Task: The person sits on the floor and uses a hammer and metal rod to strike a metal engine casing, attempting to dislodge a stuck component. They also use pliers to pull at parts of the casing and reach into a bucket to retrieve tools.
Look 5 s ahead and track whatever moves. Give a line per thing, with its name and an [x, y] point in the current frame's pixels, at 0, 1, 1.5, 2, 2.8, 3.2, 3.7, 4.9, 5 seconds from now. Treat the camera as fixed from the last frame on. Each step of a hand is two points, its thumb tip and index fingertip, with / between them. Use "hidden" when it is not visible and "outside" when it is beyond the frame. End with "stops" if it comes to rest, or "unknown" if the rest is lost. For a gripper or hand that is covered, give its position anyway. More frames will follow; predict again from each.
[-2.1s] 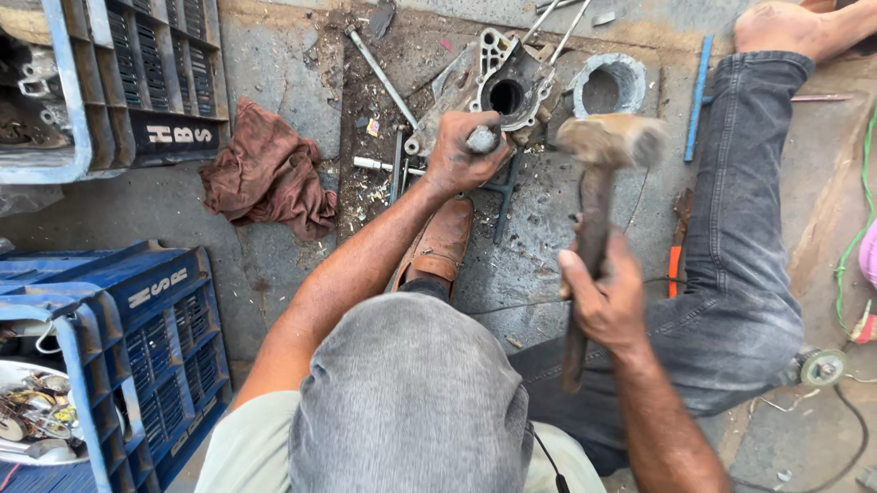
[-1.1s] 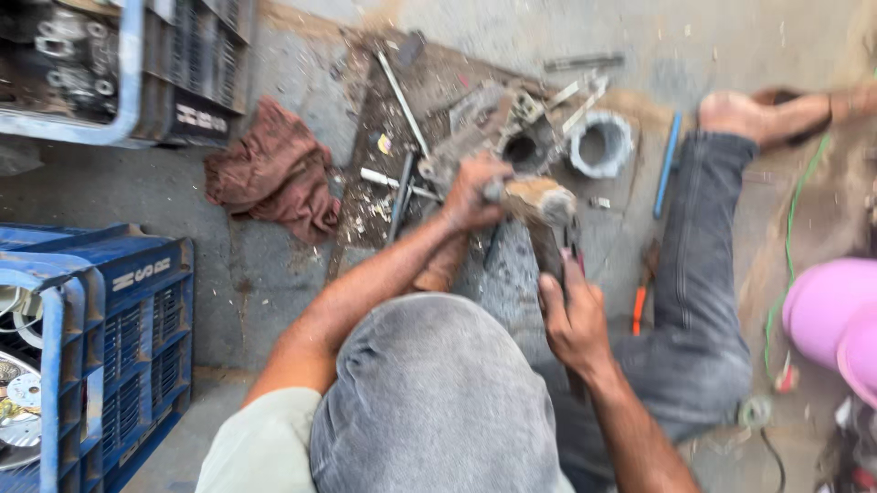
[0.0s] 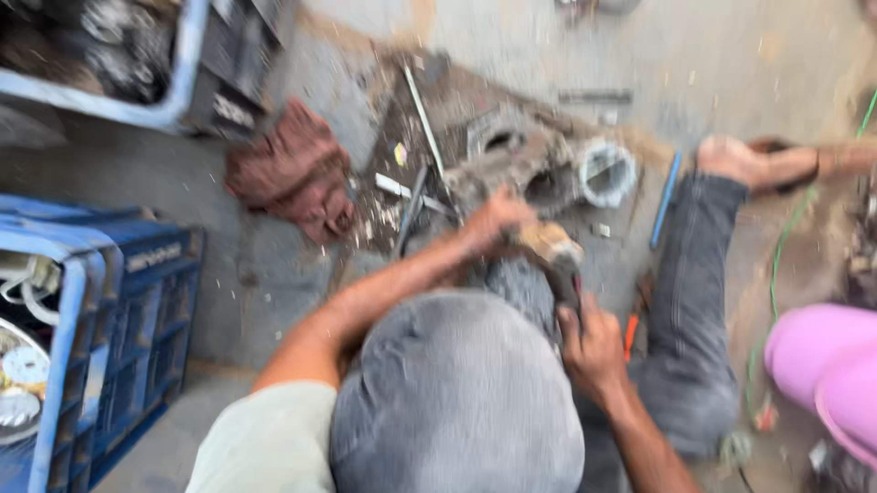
small sledgehammer: [562, 281] [585, 282] [658, 368] [594, 286] [578, 292] [730, 376] [611, 287] [743, 279] [809, 397]
thick steel punch rod: [513, 230] [516, 197] [515, 215] [449, 152] [486, 185] [515, 218] [516, 207] [510, 193] [509, 202]
left hand: [527, 227]/[531, 216] [527, 219]/[526, 200] [521, 226]/[526, 215] [486, 170]/[475, 164] [509, 195]/[494, 199] [523, 224]/[520, 216] [521, 228]/[529, 212] [516, 207]/[518, 195] [516, 199]/[513, 193]
right hand: [565, 307]/[567, 306] [578, 311]/[578, 306] [591, 328]/[597, 321] [593, 308]/[584, 319] [579, 307]/[569, 323] [695, 372]/[646, 358] [606, 333]/[609, 330] [672, 319]/[685, 321] [719, 333]/[739, 338]

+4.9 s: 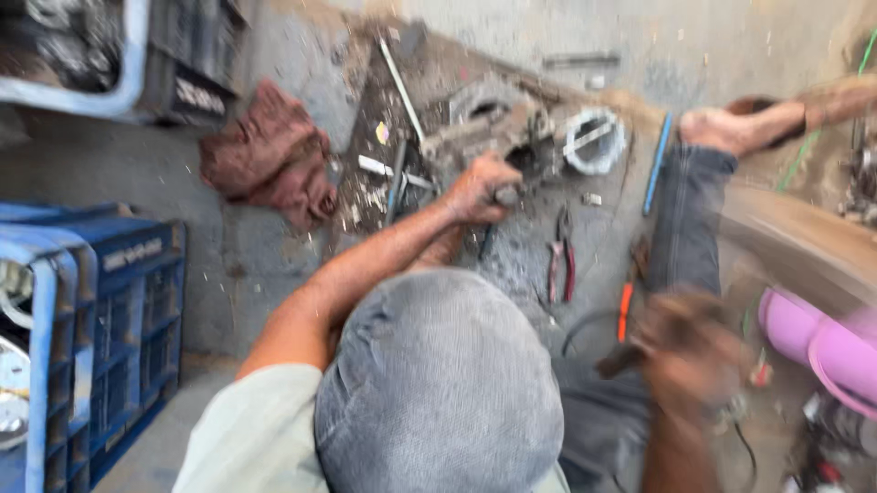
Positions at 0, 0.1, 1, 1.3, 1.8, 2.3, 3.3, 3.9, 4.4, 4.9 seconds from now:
small sledgehammer: [733, 281] [796, 397] [569, 294] [746, 443] [583, 272] [594, 277] [589, 274] [587, 276] [573, 296] [570, 293]
thick steel punch rod: [504, 194] [504, 203] [516, 248] [513, 224] [466, 167] [435, 175] [443, 170] [439, 165] [443, 173] [470, 194]
grey metal engine casing: [491, 140] [491, 140] [491, 140] [491, 140] [509, 175] [507, 179] [510, 183] [504, 185] [507, 187] [519, 193]
left hand: [510, 208]/[512, 196] [510, 200]/[507, 195] [515, 249]/[529, 226] [514, 231]/[525, 208] [490, 179]/[482, 157] [454, 186]/[423, 171] [465, 176]/[441, 173] [463, 172]/[442, 170] [463, 176]/[439, 185] [488, 201]/[458, 204]
right hand: [664, 320]/[676, 322] [709, 334]/[729, 338] [575, 307]/[572, 309] [655, 347]/[626, 345] [587, 280]/[565, 290] [593, 284]/[573, 297] [588, 280]/[570, 294] [580, 279]/[563, 285] [565, 278]/[561, 288] [559, 280]/[559, 288]

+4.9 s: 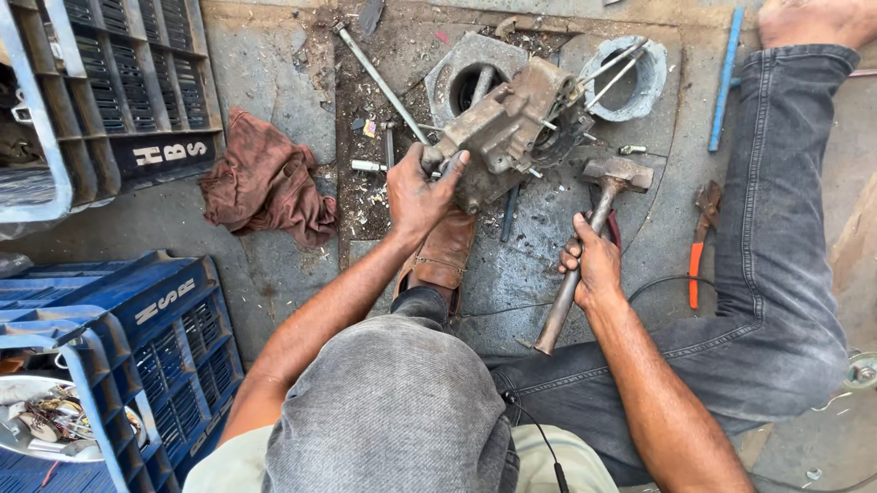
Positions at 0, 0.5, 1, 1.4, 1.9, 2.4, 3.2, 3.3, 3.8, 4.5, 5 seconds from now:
small sledgehammer: [595, 227] [590, 229] [590, 229] [590, 227] [585, 226] [578, 228] stops
thick steel punch rod: [429, 160] [400, 126] [429, 159] [456, 144] [417, 167] [367, 205] stops
grey metal engine casing: [507, 130] [489, 127] [492, 123] [492, 123] [492, 123] [492, 123] [530, 164] [523, 150] [354, 147] [413, 152] [517, 87]
left hand: [466, 153]/[436, 165] [435, 126]/[405, 134] [463, 159]/[454, 164] [489, 143]/[465, 153] [433, 174]/[413, 159] [477, 209]/[452, 122] [485, 234]/[517, 152] [482, 231]/[476, 125] [320, 205]/[350, 174] [359, 215]/[403, 180] [485, 146]/[462, 30]
right hand: [579, 216]/[582, 224] [574, 217]/[574, 228] [574, 216]/[576, 228] [571, 217]/[574, 227] [564, 221]/[567, 231] [553, 226]/[555, 235] [550, 229]/[553, 232] [548, 229]/[553, 234] [543, 234]/[555, 241] stops

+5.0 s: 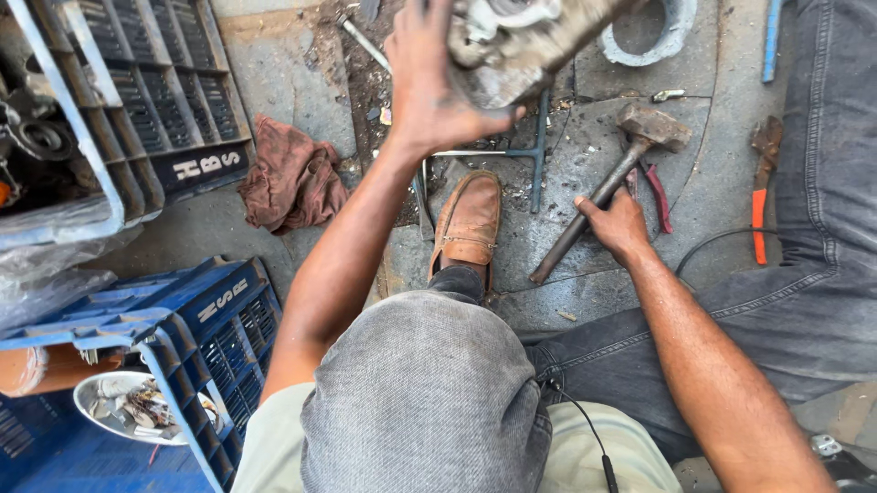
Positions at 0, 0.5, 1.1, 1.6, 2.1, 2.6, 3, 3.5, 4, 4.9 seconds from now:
small sledgehammer: [612, 181] [605, 183] [625, 178] [617, 177] [612, 170] [612, 168] [627, 171] [644, 165] [597, 99] [585, 133]
thick steel punch rod: [393, 183] [393, 183] [393, 183] [390, 168] [409, 61] [490, 3] [511, 22] [521, 29] [511, 35] hidden
grey metal engine casing: [528, 38] [551, 38] [524, 41] stops
left hand: [500, 105]/outside [515, 120]/outside [392, 201]/[356, 176] [399, 183]/[376, 167] [432, 72]/[419, 50] [499, 16]/outside [516, 39]/[511, 7] [562, 13]/[532, 24] [548, 11]/[528, 30] [554, 64]/[546, 31]
right hand: [578, 202]/[595, 204] [575, 201]/[594, 204] [594, 190]/[597, 189] [588, 190]/[588, 189] [582, 184]/[580, 186] [585, 186]/[585, 185] [601, 174]/[602, 176] [598, 219]/[611, 210] [574, 181]/[584, 193] [590, 204]/[605, 213]

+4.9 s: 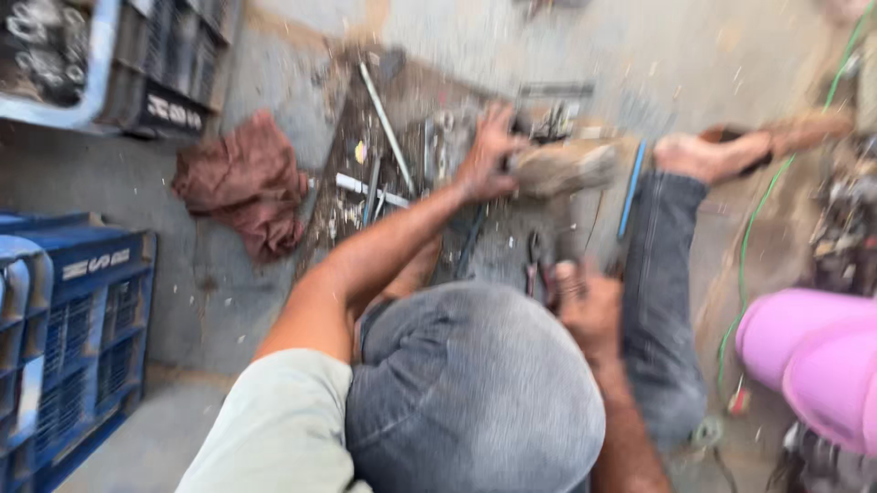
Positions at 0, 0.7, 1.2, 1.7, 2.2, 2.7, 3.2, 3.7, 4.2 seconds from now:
small sledgehammer: [566, 219] [534, 238] [575, 236] [533, 237] [529, 242] [556, 298] [538, 294] [524, 289] [522, 288]
thick steel punch rod: hidden [513, 158] [500, 146] [500, 146] [502, 96] [374, 226] [382, 226] [393, 226] [406, 225]
grey metal engine casing: [500, 148] [500, 148] [500, 148] [500, 148] [500, 148] [500, 148] [500, 148] [502, 158] [446, 138]
left hand: [530, 176]/[530, 153] [540, 158]/[515, 153] [477, 195]/[461, 103] [481, 196]/[475, 112] [517, 120]/[513, 109] [378, 234]/[364, 227] [461, 215]/[465, 138] [455, 208]/[502, 122] [435, 184]/[420, 123]
right hand: [563, 267]/[563, 280] [525, 254]/[525, 267] [542, 245]/[543, 258] [504, 257]/[512, 261] [502, 265]/[509, 269] [536, 292]/[539, 294] [519, 289]/[520, 294] [501, 297]/[503, 309] [496, 297]/[509, 307]

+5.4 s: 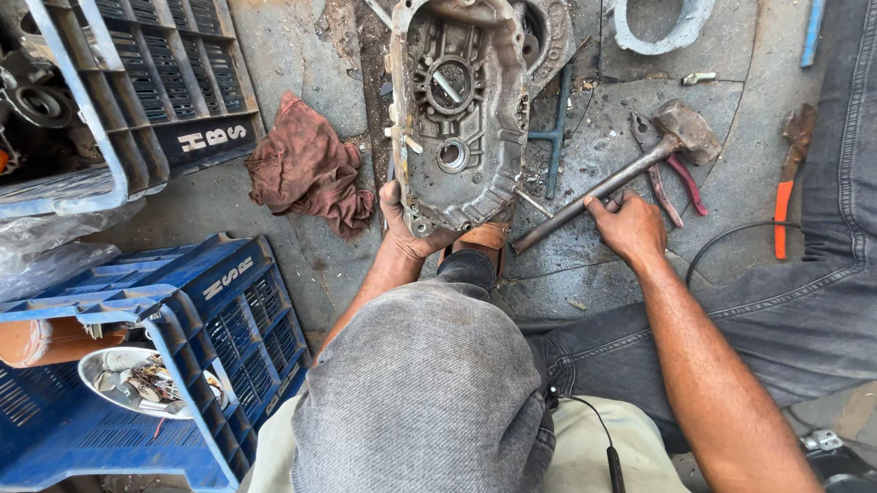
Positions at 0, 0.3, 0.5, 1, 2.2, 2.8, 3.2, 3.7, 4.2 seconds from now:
grey metal engine casing: [458, 110] [463, 113] [473, 114] [467, 110] [464, 134] [463, 133] [463, 134] [485, 133] [500, 102]
left hand: [392, 185]/[456, 160] [395, 179]/[465, 158] [400, 171]/[470, 150] [398, 162]/[464, 142] [393, 156]/[461, 138] [393, 157]/[456, 138] [394, 158]/[457, 139] [419, 156]/[474, 139] [517, 149]/[453, 72]

